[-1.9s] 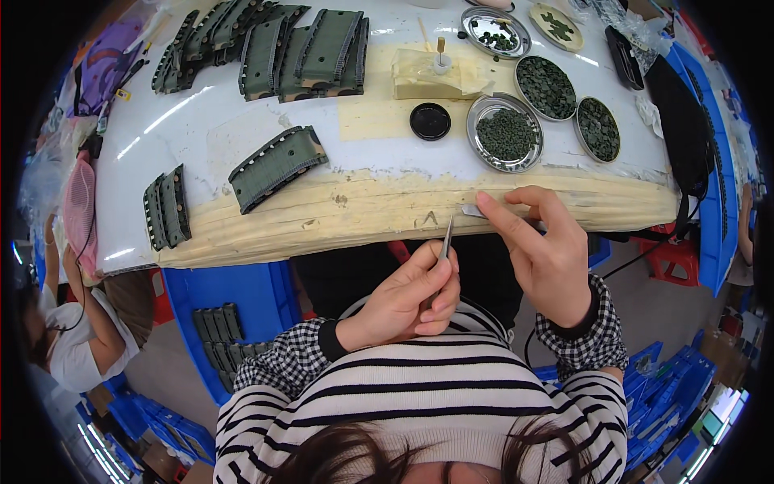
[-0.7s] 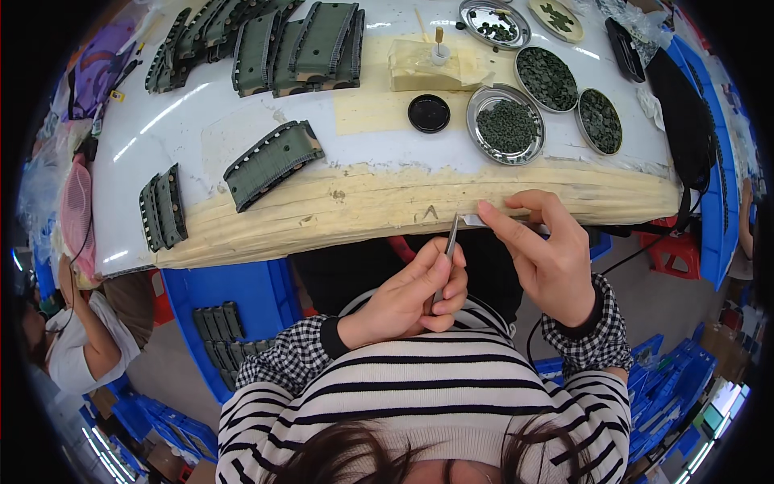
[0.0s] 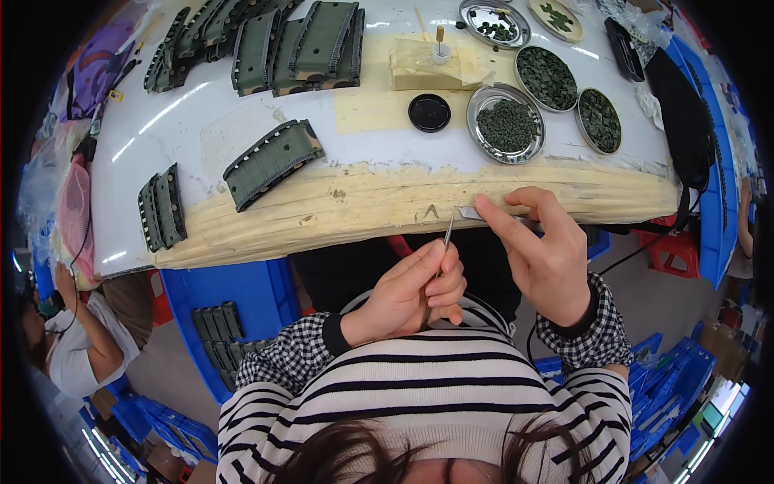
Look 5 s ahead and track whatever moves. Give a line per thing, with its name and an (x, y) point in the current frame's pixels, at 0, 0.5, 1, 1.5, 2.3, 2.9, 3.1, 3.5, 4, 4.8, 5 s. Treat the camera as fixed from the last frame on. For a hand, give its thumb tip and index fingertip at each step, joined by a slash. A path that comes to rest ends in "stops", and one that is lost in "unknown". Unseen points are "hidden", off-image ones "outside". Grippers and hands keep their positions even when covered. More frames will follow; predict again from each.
metal tweezers: (441, 260) (439, 271) (436, 269) (415, 253) (598, 199) (575, 99) (563, 99) (597, 125) (516, 164) (494, 217) (492, 217)
craft knife: (508, 215) (502, 221) (507, 219) (651, 146) (659, 143) stops
green camouflage toy tank hull: (273, 163) (273, 163) (273, 163) (273, 163) (274, 162) (359, 161) (372, 156) (369, 153) (381, 168) (387, 173) (389, 174)
left hand: (436, 238)/(449, 267) (433, 231)/(449, 266) (435, 228)/(443, 264) (381, 193)/(408, 201) (287, 196)/(252, 112) (376, 171)/(360, 124) (379, 154)/(376, 117) (378, 158)/(378, 122) (387, 180)/(385, 136) (396, 187)/(390, 147) (403, 190)/(390, 150)
right hand: (514, 234)/(484, 200) (510, 239)/(480, 207) (508, 233)/(485, 207) (656, 144)/(658, 119) (601, 191)/(574, 136) (566, 88)/(567, 76) (553, 90)/(555, 82) (555, 88)/(557, 73) (439, 122)/(437, 97) (443, 145)/(442, 107) (446, 149)/(445, 110)

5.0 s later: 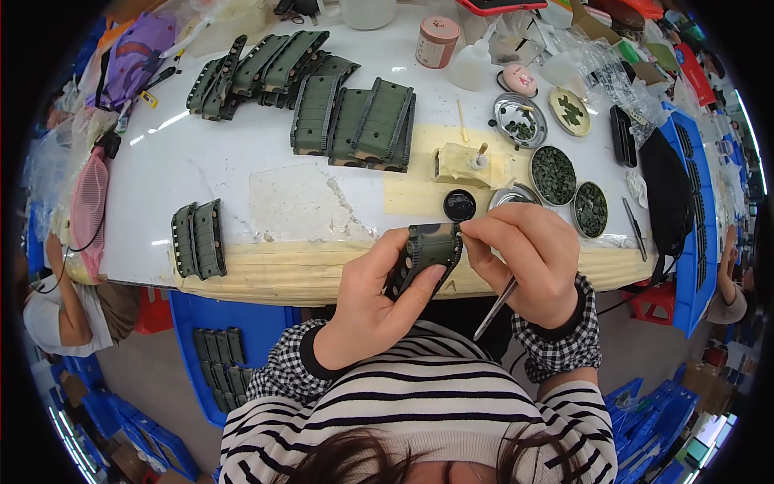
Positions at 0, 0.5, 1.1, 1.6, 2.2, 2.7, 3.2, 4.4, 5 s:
metal tweezers: (501, 301) (493, 309) (505, 310) (619, 233) (597, 213) (592, 278) (509, 298) (468, 325) (478, 333)
green camouflage toy tank hull: (427, 258) (427, 258) (428, 264) (419, 261) (426, 267) (426, 264) (404, 245) (425, 260) (433, 256)
left hand: (436, 272)/(429, 239) (434, 270)/(430, 239) (435, 276)/(434, 242) (428, 265)/(432, 235) (434, 274)/(439, 243) (437, 264)/(431, 202) (419, 249)/(435, 254) (423, 275)/(417, 200) (429, 276)/(425, 203)
right hand: (473, 247)/(479, 223) (475, 252)/(474, 228) (464, 257)/(472, 233) (604, 220)/(606, 208) (590, 209)/(595, 202) (535, 238)/(536, 223) (441, 266)/(436, 246) (453, 255)/(446, 234) (439, 272)/(441, 245)

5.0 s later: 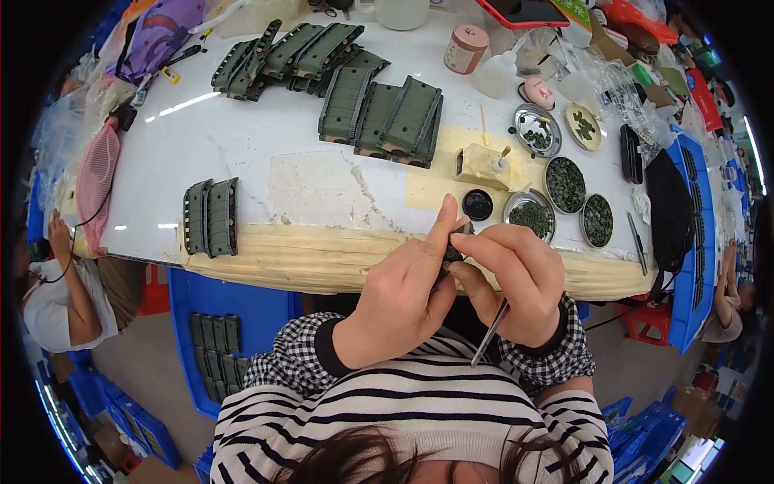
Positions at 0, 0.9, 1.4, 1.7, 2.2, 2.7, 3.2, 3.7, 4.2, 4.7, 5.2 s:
metal tweezers: (495, 324) (583, 198) (576, 238) (575, 238) (591, 228) (543, 199) (558, 250) (557, 250) (567, 198) (547, 216) (520, 315)
green camouflage toy tank hull: (452, 248) (428, 253) (433, 267) (433, 266) (434, 265) (434, 234) (430, 238) (429, 240) (433, 227) (428, 232) (431, 251)
glue applicator needle: (504, 154) (527, 157) (481, 205) (479, 206) (499, 198) (512, 159) (485, 215) (483, 217) (522, 159) (512, 165) (512, 165)
left hand: (445, 269)/(451, 195) (408, 207)/(452, 199) (420, 216)/(469, 211) unknown
right hand: (458, 264)/(465, 236) (535, 161)/(539, 152) (504, 200)/(501, 191) (504, 202)/(501, 193) (527, 183)/(519, 178) (521, 162)/(530, 157) (495, 208)/(496, 202) (491, 211)/(495, 205) (532, 157)/(536, 155) (516, 176)/(524, 149) (469, 261)/(473, 222)

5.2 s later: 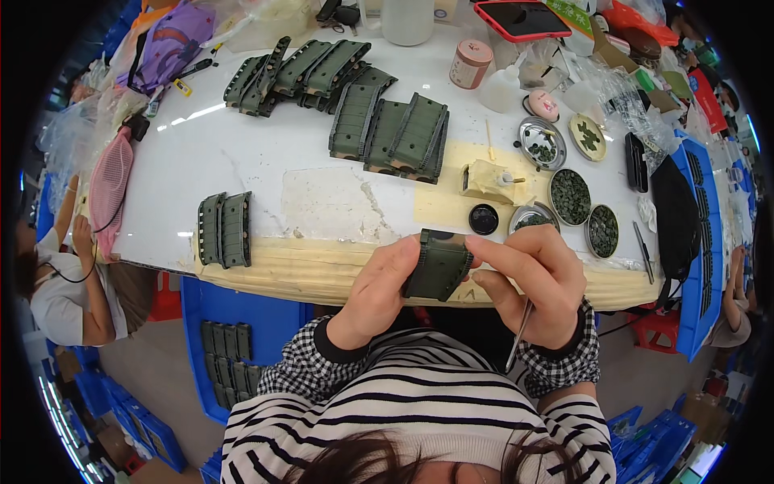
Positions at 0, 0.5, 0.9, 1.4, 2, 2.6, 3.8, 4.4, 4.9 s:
metal tweezers: (522, 327) (493, 330) (569, 309) (586, 288) (566, 298) (558, 302) (561, 327) (536, 317) (503, 301)
green camouflage toy tank hull: (438, 265) (436, 278) (437, 269) (331, 239) (253, 207) (256, 215) stops
green camouflage toy tank hull: (418, 132) (418, 132) (418, 132) (418, 132) (418, 132) (428, 130) (392, 244) (471, 316) (447, 260)
left hand: (406, 236)/(458, 238) (419, 250)/(464, 253) (407, 234)/(463, 246) (363, 255)/(327, 209) (270, 201)/(243, 189) (429, 149)/(406, 119) (381, 238)/(405, 211) (458, 333)/(478, 302) (393, 246)/(433, 210)
right hand: (475, 275)/(477, 238) (466, 291)/(449, 251) (510, 254)/(518, 228) (547, 237)/(547, 228) (525, 257)/(527, 244) (519, 269)/(521, 258) (545, 339)/(521, 260) (502, 351)/(511, 313) (457, 314)/(484, 302)

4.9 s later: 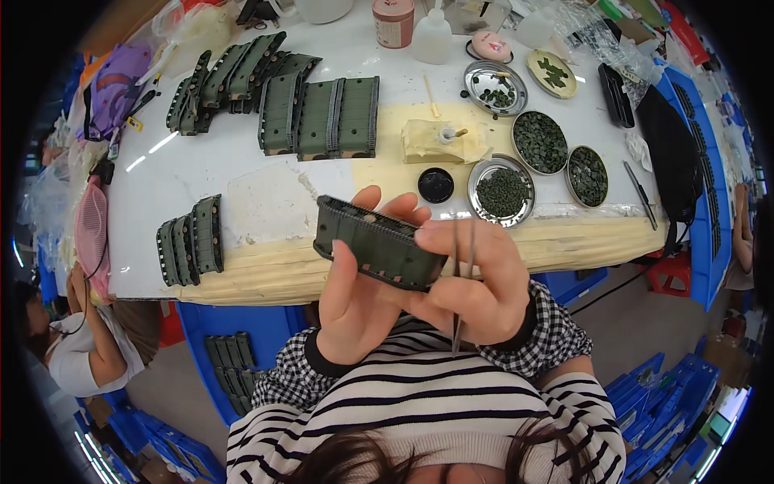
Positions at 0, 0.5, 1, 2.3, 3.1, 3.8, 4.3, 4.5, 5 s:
metal tweezers: (462, 281) (568, 182) (557, 170) (521, 225) (503, 226) (500, 229) (496, 233) stops
green camouflage toy tank hull: (380, 244) (367, 233) (381, 239) (391, 238) (386, 241) (398, 254) stops
left hand: (318, 240)/(368, 188) (362, 231)/(370, 196) (373, 225)/(365, 181) (385, 217)/(406, 223) (394, 235)/(417, 230) (384, 220)/(410, 245) stops
right hand: (411, 302)/(436, 286) (542, 172)/(534, 163) (527, 161)/(518, 161) (483, 226)/(448, 218) (443, 236)/(424, 226) (451, 233)/(430, 228) (444, 241)/(425, 232) (443, 242)/(423, 232) (438, 246)/(420, 231)

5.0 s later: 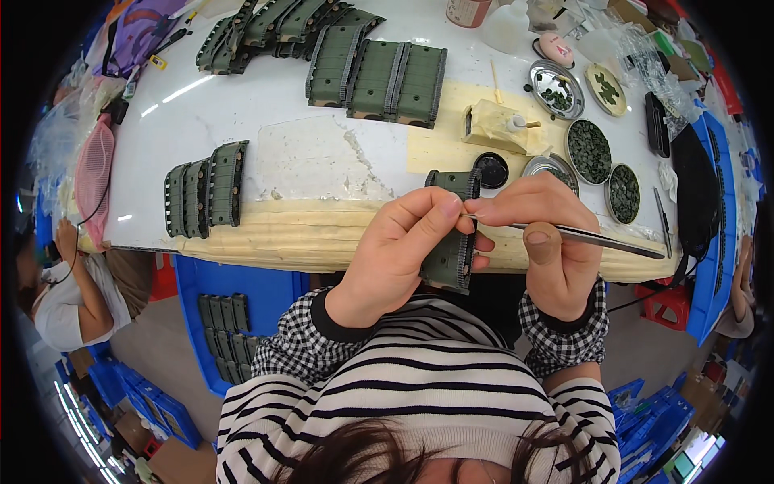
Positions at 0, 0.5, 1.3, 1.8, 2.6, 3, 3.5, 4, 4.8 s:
metal tweezers: (565, 230) (565, 231) (562, 188) (555, 186) (572, 238) (567, 236) (559, 245) (560, 256) (556, 298)
green camouflage toy tank hull: (450, 232) (451, 233) (405, 201) (400, 204) (404, 198) (403, 200) (404, 200) (407, 200) (412, 207)
left hand: (444, 194)/(461, 227) (443, 194)/(458, 229) (406, 197)/(414, 144) (387, 190)/(392, 148) (389, 191)/(402, 154) (394, 193)/(400, 154) (395, 193)/(394, 155) (399, 197)/(404, 153) (400, 212)/(404, 151)
right hand: (510, 232)/(489, 213) (511, 232)/(489, 213) (524, 171)/(515, 169) (515, 171)/(509, 167) (523, 225)/(497, 210) (515, 222)/(494, 207) (502, 225)/(486, 210) (501, 238)/(490, 218) (490, 284)/(490, 246)

